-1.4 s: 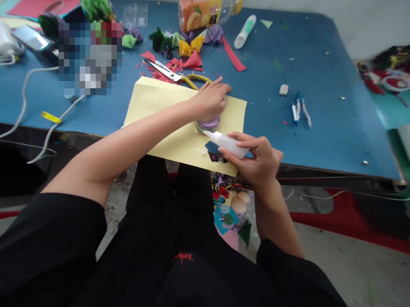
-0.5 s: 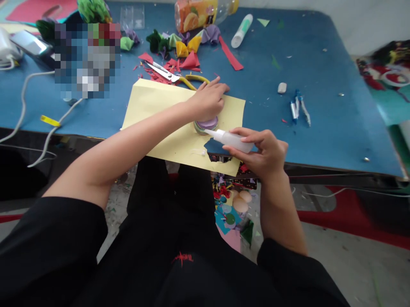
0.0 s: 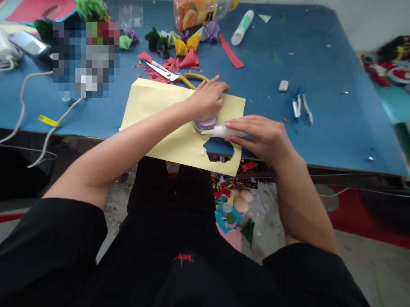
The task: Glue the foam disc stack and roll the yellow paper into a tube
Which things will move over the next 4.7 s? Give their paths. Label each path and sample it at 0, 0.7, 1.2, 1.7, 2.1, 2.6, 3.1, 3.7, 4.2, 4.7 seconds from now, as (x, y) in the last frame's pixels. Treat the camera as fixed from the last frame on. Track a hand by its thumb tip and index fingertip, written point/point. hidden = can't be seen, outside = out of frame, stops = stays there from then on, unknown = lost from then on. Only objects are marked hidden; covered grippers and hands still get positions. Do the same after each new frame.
white glue bottle: (227, 131) (229, 133) (220, 139) (219, 138) (216, 140) (224, 134) (231, 128) (234, 123) (233, 126) (219, 137)
yellow paper sheet with a hole: (181, 128) (181, 128) (181, 128) (181, 128) (181, 128) (181, 128) (181, 128) (181, 128) (182, 121) (176, 107)
left hand: (217, 98)/(229, 90) (218, 98)/(229, 90) (218, 98)/(228, 90) (218, 99)/(229, 90) (217, 98)/(228, 90) (217, 98)/(229, 91) (218, 98)/(228, 91) (220, 97)/(227, 91) (215, 170)/(222, 164) (160, 156)/(168, 163)
right hand: (227, 140)/(221, 127) (228, 137)/(223, 128) (225, 145)/(214, 134) (221, 149)/(211, 136) (219, 147)/(209, 137) (227, 138)/(220, 130) (235, 129)/(226, 124) (240, 120)/(228, 116) (238, 126)/(227, 121) (225, 140)/(216, 134)

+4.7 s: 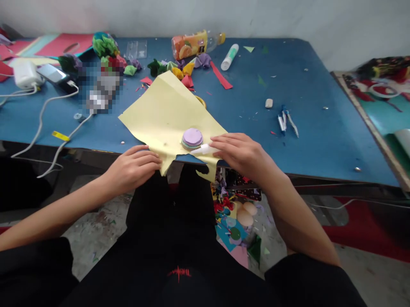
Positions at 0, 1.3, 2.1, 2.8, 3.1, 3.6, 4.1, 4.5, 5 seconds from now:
white glue bottle: (210, 149) (217, 143) (220, 140) (223, 137) (226, 136) (209, 149) (208, 157) (212, 162) (205, 162)
yellow paper sheet with a hole: (173, 122) (170, 123) (171, 129) (170, 127) (179, 126) (185, 131) (182, 126) stops
foam disc stack with purple top: (192, 139) (192, 140) (191, 137) (190, 138) (189, 139) (182, 140) (189, 144) stops
left hand: (157, 167)/(164, 173) (213, 117)/(216, 113) (222, 170)/(229, 159) (190, 173)/(201, 167) (168, 171)/(183, 167) (146, 153)/(168, 156) (208, 123)/(212, 124) (199, 120)/(208, 117) (205, 122)/(223, 115)
right hand: (216, 151)/(207, 146) (224, 142)/(213, 138) (223, 142)/(219, 132) (224, 142)/(223, 129) (225, 141)/(225, 127) (213, 153)/(208, 143) (207, 163)/(205, 149) (211, 167)/(210, 155) (202, 167)/(204, 156)

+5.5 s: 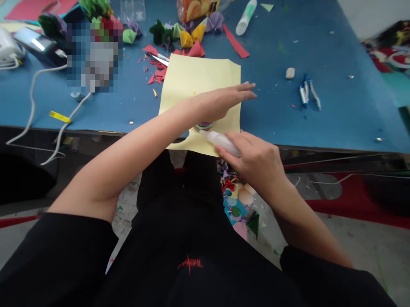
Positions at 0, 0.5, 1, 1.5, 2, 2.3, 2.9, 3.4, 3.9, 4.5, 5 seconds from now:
white glue bottle: (222, 142) (221, 135) (215, 138) (209, 138) (215, 142) (217, 142) (228, 137) (228, 137) (229, 134) (227, 131) (227, 130)
left hand: (222, 103)/(254, 96) (225, 106)/(251, 97) (221, 106)/(251, 98) (220, 105)/(250, 98) (219, 104)/(249, 98) (220, 102)/(250, 99) (229, 101)/(240, 95) (228, 103)/(240, 94) (228, 103)/(239, 95) (234, 106)/(243, 95) (231, 103)/(240, 94)
right hand: (218, 146)/(223, 137) (218, 141)/(221, 132) (210, 142)/(218, 135) (209, 141)/(217, 137) (210, 145)/(219, 138) (215, 144)/(219, 134) (226, 141)/(228, 129) (228, 141)/(229, 131) (226, 141)/(226, 128) (228, 136)/(224, 122) (230, 133)/(224, 121)

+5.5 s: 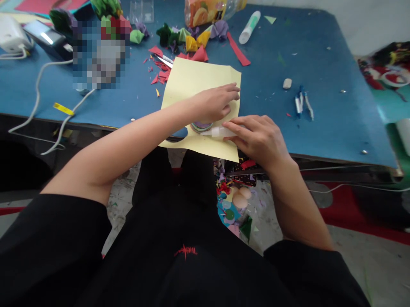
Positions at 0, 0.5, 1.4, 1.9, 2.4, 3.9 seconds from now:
white glue bottle: (224, 132) (224, 137) (218, 145) (212, 141) (212, 142) (233, 139)
left hand: (227, 107)/(238, 99) (225, 105)/(236, 98) (220, 107)/(249, 99) (236, 106)/(246, 104) (236, 108)/(247, 104) (200, 68)/(198, 83)
right hand: (226, 134)/(221, 122) (223, 143)/(221, 128) (212, 147)/(216, 138) (208, 145)/(214, 134) (208, 144)/(212, 137) (230, 140)/(229, 130)

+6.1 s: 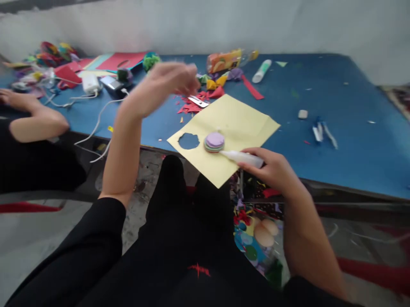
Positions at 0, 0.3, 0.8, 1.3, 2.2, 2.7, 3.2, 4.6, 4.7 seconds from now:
white glue bottle: (245, 159) (244, 161) (246, 161) (252, 154) (249, 153) (242, 153) (248, 151) (259, 146) (261, 147)
yellow paper sheet with a hole: (224, 135) (222, 136) (222, 137) (236, 134) stops
foam disc stack with purple top: (215, 142) (215, 142) (218, 142) (224, 136) (222, 133) (221, 139) stops
left hand: (200, 78)/(201, 89) (198, 121)/(188, 122) (207, 120)/(202, 120) (236, 114)/(232, 112) (247, 111)/(247, 110) (257, 122)/(252, 124) (257, 124)/(252, 126) stops
right hand: (238, 161)/(239, 154) (238, 164)/(238, 154) (240, 164)/(239, 154) (246, 157)/(245, 149) (242, 157)/(248, 149) (237, 154)/(240, 151) (241, 150)/(243, 150) (240, 147)/(255, 148) (242, 148)/(260, 148)

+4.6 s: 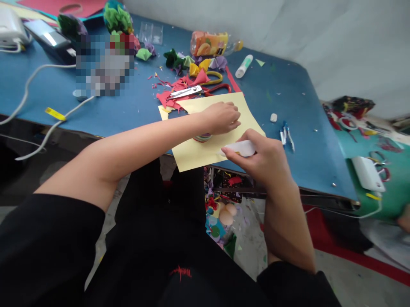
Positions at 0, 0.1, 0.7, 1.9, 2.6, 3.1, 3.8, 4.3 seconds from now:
white glue bottle: (241, 148) (243, 149) (240, 161) (218, 150) (253, 135) (242, 127) (245, 128) (262, 123)
left hand: (239, 123)/(233, 124) (241, 122)/(234, 123) (205, 25)/(253, 49) (209, 83)/(210, 100) (204, 82)/(205, 96) (204, 85)/(204, 98) (199, 84)/(200, 94) (195, 81)/(197, 92)
right hand: (222, 147)/(237, 149) (224, 149)/(241, 150) (235, 164)/(236, 156) (212, 149)/(223, 161) (237, 130)/(246, 132) (229, 120)/(238, 121) (244, 125)/(250, 109) (247, 124)/(265, 112)

